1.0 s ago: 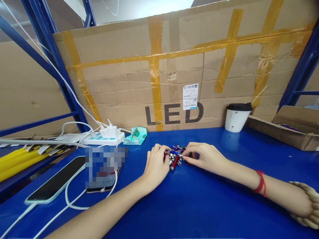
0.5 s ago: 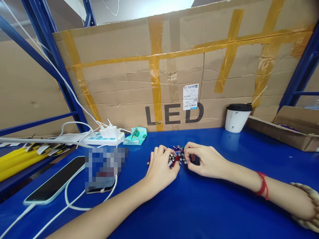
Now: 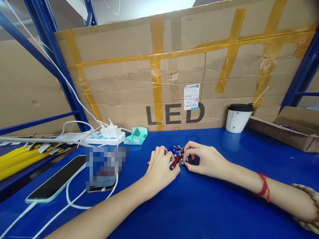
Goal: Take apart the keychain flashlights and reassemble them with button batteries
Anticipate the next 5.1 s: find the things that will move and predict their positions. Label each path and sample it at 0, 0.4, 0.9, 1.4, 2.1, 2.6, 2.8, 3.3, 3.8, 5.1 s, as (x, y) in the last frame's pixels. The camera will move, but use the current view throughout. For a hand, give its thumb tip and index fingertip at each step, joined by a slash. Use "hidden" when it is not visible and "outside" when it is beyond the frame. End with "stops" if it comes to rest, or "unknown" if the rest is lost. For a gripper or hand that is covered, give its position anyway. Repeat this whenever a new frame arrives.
red keychain flashlight body: (175, 161) (172, 153) (169, 144) (165, 146) (167, 156) (175, 158) (175, 160) (174, 159) (174, 159) (166, 158)
left hand: (175, 164)/(172, 164) (173, 154)/(171, 161) (168, 145)/(173, 151) (170, 147)/(172, 147) (173, 152)/(172, 156) (175, 161)/(174, 164) (175, 162)/(174, 166) (174, 162)/(173, 165) (173, 164)/(174, 165) (172, 155)/(168, 161)
right hand: (188, 163)/(186, 163) (190, 161)/(186, 161) (189, 154)/(181, 152) (184, 160)/(179, 161) (186, 161)/(184, 163) (186, 156)/(181, 155) (186, 161)/(180, 161) (186, 161)/(181, 162) (183, 162)/(177, 161) (185, 160)/(182, 158)

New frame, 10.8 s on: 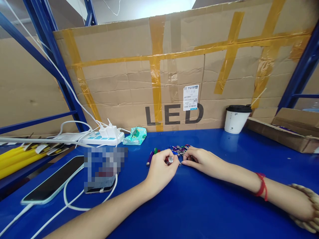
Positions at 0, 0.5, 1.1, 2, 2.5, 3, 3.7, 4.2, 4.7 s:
red keychain flashlight body: (169, 160) (170, 160) (169, 160) (169, 160) (170, 159) (174, 165) (173, 163) (169, 159) (167, 158)
silver button battery: hidden hidden hidden (184, 159) (181, 152) (179, 161) (175, 163) hidden hidden
left hand: (177, 155)/(170, 164) (177, 156)/(170, 165) (177, 155)/(170, 164) (177, 156)/(170, 164) (178, 157)/(171, 165) (178, 165)/(177, 172) (173, 166)/(173, 170) (172, 158)/(169, 165) (173, 153)/(166, 164)
right hand: (182, 161)/(186, 164) (182, 161)/(186, 163) (182, 161)/(185, 163) (184, 162)/(185, 163) (183, 153)/(182, 154) (184, 162)/(181, 162) (184, 167)/(179, 167) (182, 161)/(177, 158) (188, 157)/(187, 158)

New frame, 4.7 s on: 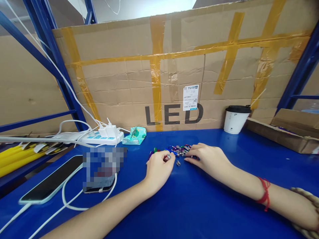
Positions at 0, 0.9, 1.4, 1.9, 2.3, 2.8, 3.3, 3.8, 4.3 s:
red keychain flashlight body: (166, 158) (164, 156) (165, 157) (165, 157) (165, 158) (165, 158) (172, 163) (171, 161) (170, 161)
silver button battery: hidden hidden hidden hidden hidden (178, 167) (177, 162) (175, 160) (173, 159)
right hand: (188, 157)/(187, 158) (179, 171)/(168, 160) (179, 169)/(169, 161) (179, 169)/(170, 165) (179, 170)/(178, 170) (178, 169)/(180, 170) (183, 163)/(176, 163) stops

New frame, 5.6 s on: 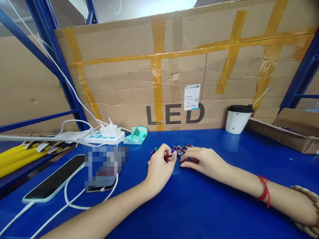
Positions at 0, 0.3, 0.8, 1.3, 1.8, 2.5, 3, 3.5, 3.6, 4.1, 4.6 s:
red keychain flashlight body: (168, 157) (170, 156) (173, 151) (177, 155) (181, 160) (178, 159) (175, 158) (176, 155) (176, 154) (177, 155) (179, 157)
silver end cap with keychain clasp: hidden (180, 152) (182, 152) (185, 154) (187, 158) (184, 157) (182, 155) (181, 153) (181, 152) (183, 155) (185, 156)
left hand: (177, 152)/(170, 157) (186, 153)/(176, 159) (177, 149)/(180, 153) (184, 154)/(188, 157) (184, 159)/(190, 160) (184, 160)/(190, 158) (180, 158)/(185, 157) (179, 155)/(183, 152) (179, 154)/(183, 151) (181, 155)/(186, 157) (183, 157)/(188, 159)
right hand: (181, 162)/(182, 163) (183, 153)/(183, 157) (186, 147)/(184, 149) (185, 153)/(181, 152) (184, 158)/(192, 162) (182, 156)/(191, 163) (182, 154)/(188, 161) (183, 154)/(187, 158) (183, 154)/(185, 154) (188, 152)/(183, 153) (186, 152)/(187, 156)

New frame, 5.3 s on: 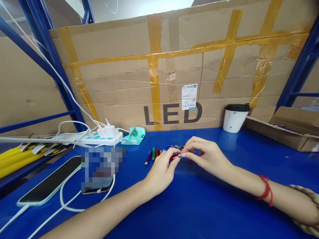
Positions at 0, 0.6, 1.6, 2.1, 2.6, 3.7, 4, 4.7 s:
red keychain flashlight body: (174, 156) (175, 156) (175, 157) (175, 159) (175, 161) (165, 154) stops
silver end cap with keychain clasp: (180, 155) (180, 155) (180, 154) (181, 157) (181, 159) (171, 147) (171, 146) (168, 147)
left hand: (179, 157)/(183, 155) (179, 156)/(184, 155) (176, 157)/(181, 157) (178, 159)/(181, 161) (179, 161)/(178, 165) (172, 147)/(172, 149) (172, 147)/(172, 149) (174, 147)/(173, 161)
right hand: (182, 152)/(182, 155) (180, 153)/(182, 155) (178, 156)/(183, 160) (182, 157)/(183, 157) (181, 157)/(184, 161) (187, 162)/(188, 158) (185, 152)/(185, 157) (182, 147)/(180, 151)

